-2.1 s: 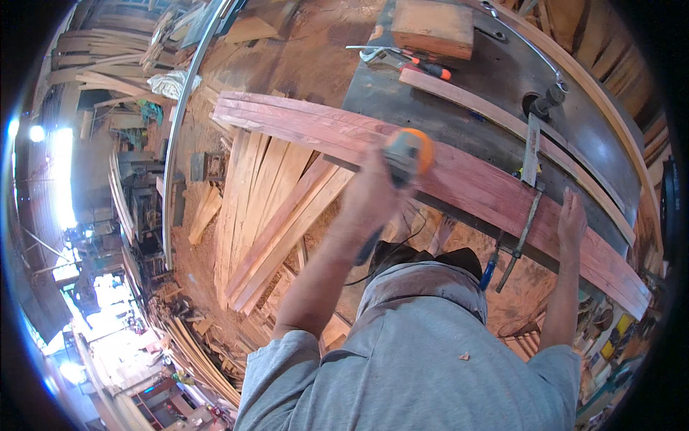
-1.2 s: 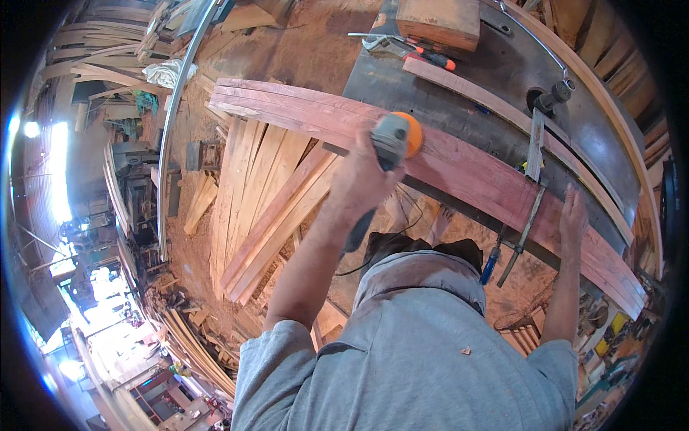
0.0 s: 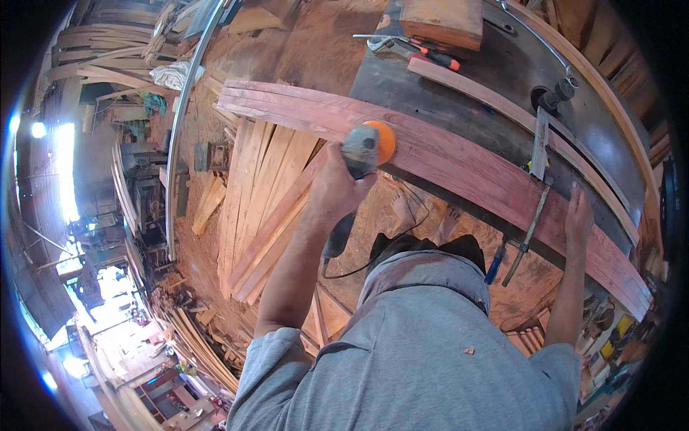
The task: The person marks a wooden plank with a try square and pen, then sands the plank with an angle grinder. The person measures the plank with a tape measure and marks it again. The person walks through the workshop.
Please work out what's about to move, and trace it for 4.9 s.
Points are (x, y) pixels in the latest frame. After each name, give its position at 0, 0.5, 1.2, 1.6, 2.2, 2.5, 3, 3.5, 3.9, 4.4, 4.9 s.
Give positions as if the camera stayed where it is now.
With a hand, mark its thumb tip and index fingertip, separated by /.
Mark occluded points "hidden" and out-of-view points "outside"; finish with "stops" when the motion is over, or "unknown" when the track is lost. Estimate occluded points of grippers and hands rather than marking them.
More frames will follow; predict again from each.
angle grinder with orange disc: (357, 162) (380, 180) (369, 187) (350, 179) (452, 267) (523, 319) (572, 257) (583, 262) (592, 269) (590, 272) (591, 281)
left hand: (377, 179)/(351, 150) (390, 197)/(368, 162) (388, 209)/(358, 177) (361, 192)/(341, 165) (459, 288)/(440, 242) (519, 336)/(521, 300) (579, 264)/(570, 239) (592, 267)/(580, 249) (596, 278)/(589, 254) (596, 281)/(590, 256) (590, 291)/(585, 266)
right hand: (576, 188)/(575, 194) (575, 186)/(576, 194) (575, 187)/(576, 190) (569, 191)/(567, 189) (608, 244)/(615, 240) (617, 250)/(619, 252) (627, 266)/(630, 262) (639, 275)/(641, 269) stops

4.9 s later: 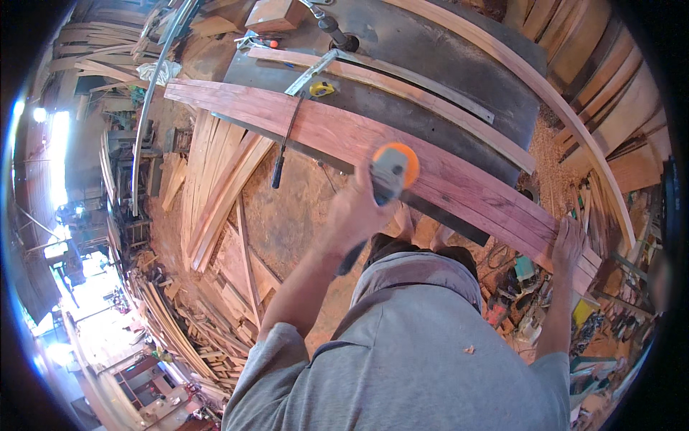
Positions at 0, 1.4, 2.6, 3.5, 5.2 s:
angle grinder with orange disc: (384, 183) (377, 207) (498, 215) (497, 218) (501, 244)
left hand: (387, 197)/(361, 162) (382, 223)/(352, 186) (495, 238)/(490, 193) (503, 236)/(489, 197) (496, 261)/(489, 219)
right hand: (565, 222)/(568, 218) (565, 220)/(569, 215) (596, 253)/(588, 246) stops

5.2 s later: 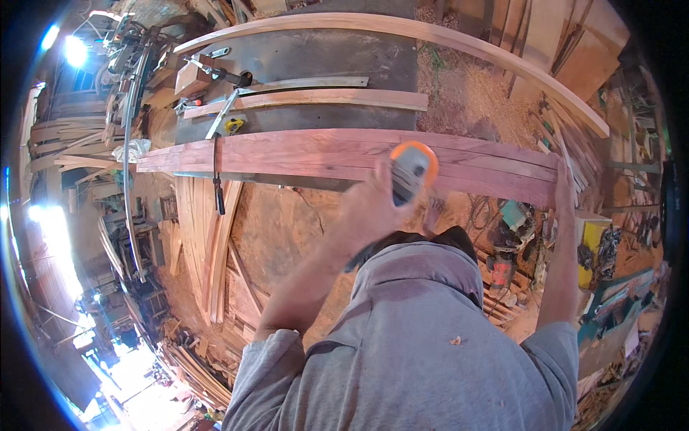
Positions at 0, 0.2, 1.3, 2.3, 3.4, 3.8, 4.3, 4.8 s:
angle grinder with orange disc: (403, 183) (392, 168) (352, 187) (396, 199) (356, 156) (296, 184) (197, 249) (238, 242)
left hand: (404, 202)/(377, 165) (395, 190)/(368, 154) (370, 203)/(336, 170) (403, 219)/(374, 179) (380, 165)/(346, 140) (311, 183)/(294, 170) (201, 257)/(211, 237) (268, 266)/(273, 269)
right hand: (563, 159)/(556, 155) (563, 158)/(556, 155) (556, 156)/(547, 154) (559, 154)/(546, 154) (561, 154)/(549, 155) (516, 167)/(525, 154) (233, 273)/(236, 251) (265, 255)/(272, 241)

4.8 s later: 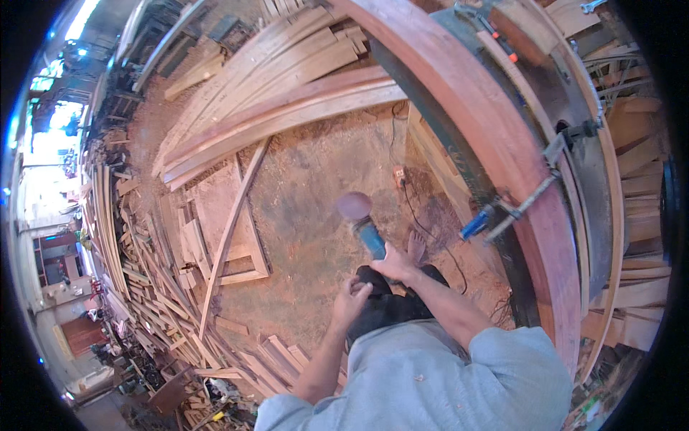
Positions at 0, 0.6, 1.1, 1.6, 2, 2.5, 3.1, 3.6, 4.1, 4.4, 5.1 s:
angle grinder with orange disc: (364, 224) (382, 165) (427, 189) (428, 193) (428, 193) (428, 193) hidden hidden hidden hidden hidden
blue pen: hidden hidden hidden hidden hidden (524, 97) (524, 97) (517, 107) (463, 36) outside (396, 60)
yellow tape measure: (548, 165) (548, 165) (548, 165) (548, 165) (548, 165) (548, 165) (548, 165) (548, 165) (548, 165) (548, 165) (591, 203)
left hand: (372, 285)/(357, 278) (340, 302)/(333, 287) (338, 295)/(335, 282) (334, 296)/(330, 286) (319, 269)/(317, 262) (326, 173)/(325, 165) (464, 89)/(468, 84) (438, 46)/(444, 44) (460, 46)/(472, 44) outside (409, 64)/(409, 70)
right hand: (374, 264)/(385, 249) (386, 188)/(395, 186) (428, 212)/(439, 211) (423, 219)/(439, 214) (312, 208)/(320, 206) (526, 144)/(536, 144) (528, 113)/(535, 112) (513, 114)/(518, 113) (465, 43)/(473, 58) (569, 178)/(570, 193) (594, 224)/(590, 217)

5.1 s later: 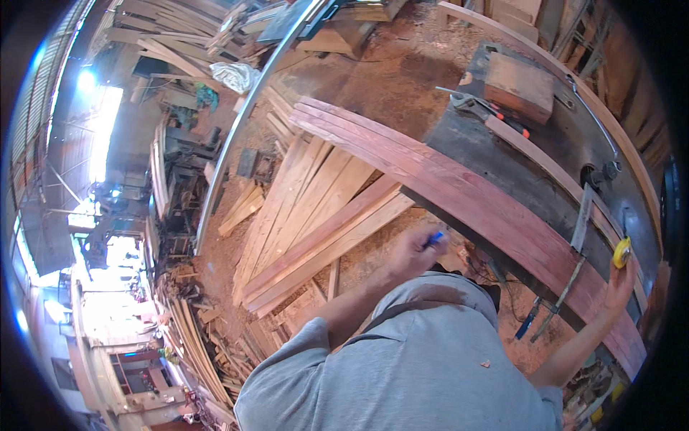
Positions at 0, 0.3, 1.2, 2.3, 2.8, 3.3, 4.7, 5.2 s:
blue pen: (433, 239) (457, 231) (359, 164) (372, 179) (325, 106) (316, 99) stops
yellow tape measure: (621, 253) (525, 246) (407, 214) (373, 195) (435, 167) (426, 153) (440, 156) (471, 174)
left hand: (444, 239)/(446, 241) (467, 239)/(471, 238) (367, 161)/(372, 168) (378, 191)/(377, 192) (332, 112)/(335, 116) (324, 104)/(323, 110) stops
right hand: (630, 258)/(627, 248) (516, 261)/(527, 235) (402, 217)/(414, 199) (371, 200)/(375, 187) (457, 182)/(461, 175) (448, 165)/(451, 160) (448, 163)/(452, 160) unknown

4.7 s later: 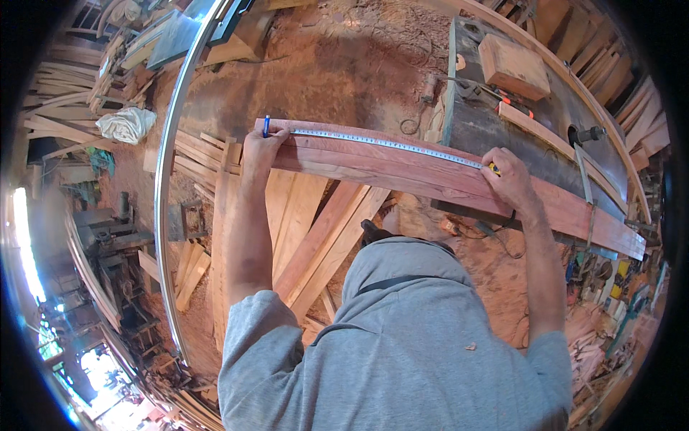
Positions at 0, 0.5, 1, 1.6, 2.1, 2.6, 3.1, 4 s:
blue pen: (266, 126) (262, 128) (272, 129) (368, 149) (366, 149) (371, 150) (370, 149) (277, 144)
left hand: (286, 129)/(285, 131) (281, 131)/(281, 134) (289, 124)/(299, 134) (386, 152)/(389, 144) (385, 151)/(391, 142) (388, 153)/(391, 143) (387, 152)/(391, 144) (287, 137)/(279, 125)

